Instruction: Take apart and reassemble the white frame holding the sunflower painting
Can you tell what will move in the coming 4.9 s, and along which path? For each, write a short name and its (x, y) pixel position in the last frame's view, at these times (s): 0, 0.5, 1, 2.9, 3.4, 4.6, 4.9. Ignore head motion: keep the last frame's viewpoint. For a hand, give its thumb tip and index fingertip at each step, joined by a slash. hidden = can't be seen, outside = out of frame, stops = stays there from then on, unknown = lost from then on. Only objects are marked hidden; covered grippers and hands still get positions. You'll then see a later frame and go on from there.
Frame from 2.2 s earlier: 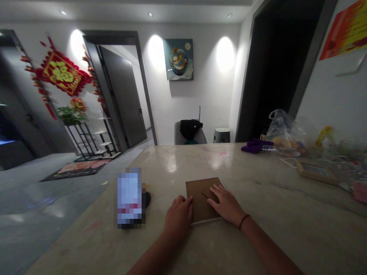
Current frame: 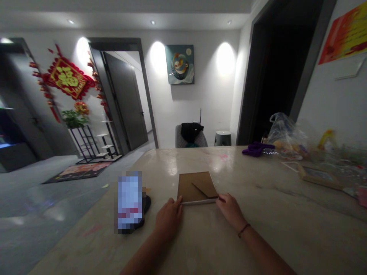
white picture frame with sunflower painting: (197, 189) (212, 189) (201, 188) (196, 191) (196, 190) (201, 181) (191, 204)
brown backing board with stand: (197, 187) (211, 188) hidden hidden hidden hidden (191, 203)
left hand: (181, 206)/(181, 197) (192, 215)/(196, 205) (188, 198)/(197, 200) (178, 193)/(180, 210) (179, 203)/(175, 209) (181, 189)/(189, 194) unknown
right hand: (219, 200)/(215, 203) (230, 185)/(232, 191) (208, 203)/(204, 192) (215, 192)/(217, 210) (215, 194)/(213, 199) (206, 199)/(202, 186) (186, 232)/(181, 210)

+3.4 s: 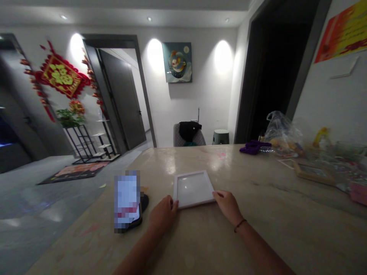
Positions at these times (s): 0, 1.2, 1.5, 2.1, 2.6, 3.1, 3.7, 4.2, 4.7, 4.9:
white picture frame with sunflower painting: (193, 189) (198, 180) (188, 202) (195, 207) (196, 207) (197, 206) (203, 204) (211, 201) (216, 201) (216, 201)
brown backing board with stand: hidden hidden (189, 201) (195, 205) (196, 205) (197, 202) (199, 203) (191, 202) (180, 201) (175, 200)
left hand: (177, 201)/(173, 207) (178, 188)/(187, 192) unknown
right hand: (212, 192)/(210, 197) (203, 197)/(199, 184) (184, 229)/(179, 208) (200, 203)/(199, 192) (202, 201)/(197, 194) (203, 199)/(199, 193) (221, 193)/(220, 191) (229, 194)/(225, 191) (231, 194)/(228, 191) (232, 194)/(229, 191)

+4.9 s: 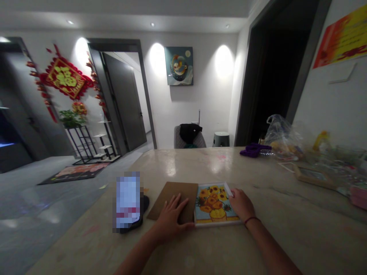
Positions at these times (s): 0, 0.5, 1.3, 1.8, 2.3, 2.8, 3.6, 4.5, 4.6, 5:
white picture frame with sunflower painting: (216, 203) (215, 203) (215, 200) (215, 200) (215, 200) (214, 201) (186, 193) (187, 199) (187, 199) (187, 201)
brown backing board with stand: (175, 202) (170, 199) (170, 196) (171, 193) (178, 182) (207, 162) (225, 187) (226, 194) (227, 194) (230, 200)
left hand: (191, 223)/(187, 199) (187, 212)/(183, 195) (171, 201)/(172, 191) (171, 196)/(178, 186) (182, 201)/(190, 189) (201, 228)/(201, 222) (177, 215)/(170, 214) (179, 217)/(169, 216) (179, 217)/(170, 216) (176, 205)/(167, 213)
right hand: (232, 196)/(229, 193) (232, 196)/(230, 192) (207, 197)/(204, 194) (201, 194)/(197, 198) (197, 197)/(196, 200) (224, 181)/(223, 183) (251, 181)/(247, 176) (216, 203)/(215, 195) (217, 203)/(215, 198) (216, 200)/(218, 201)

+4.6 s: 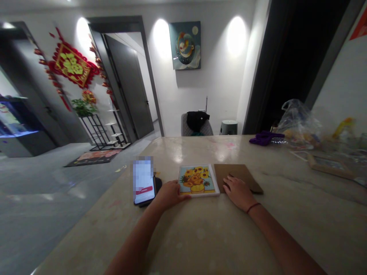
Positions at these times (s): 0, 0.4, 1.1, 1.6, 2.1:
left hand: (190, 196)/(180, 195) (186, 185)/(178, 193) (188, 189)/(182, 185) stops
right hand: (225, 186)/(223, 181) (224, 183)/(225, 184) (207, 193)/(213, 182) (209, 194)/(211, 183) (210, 195)/(213, 178)

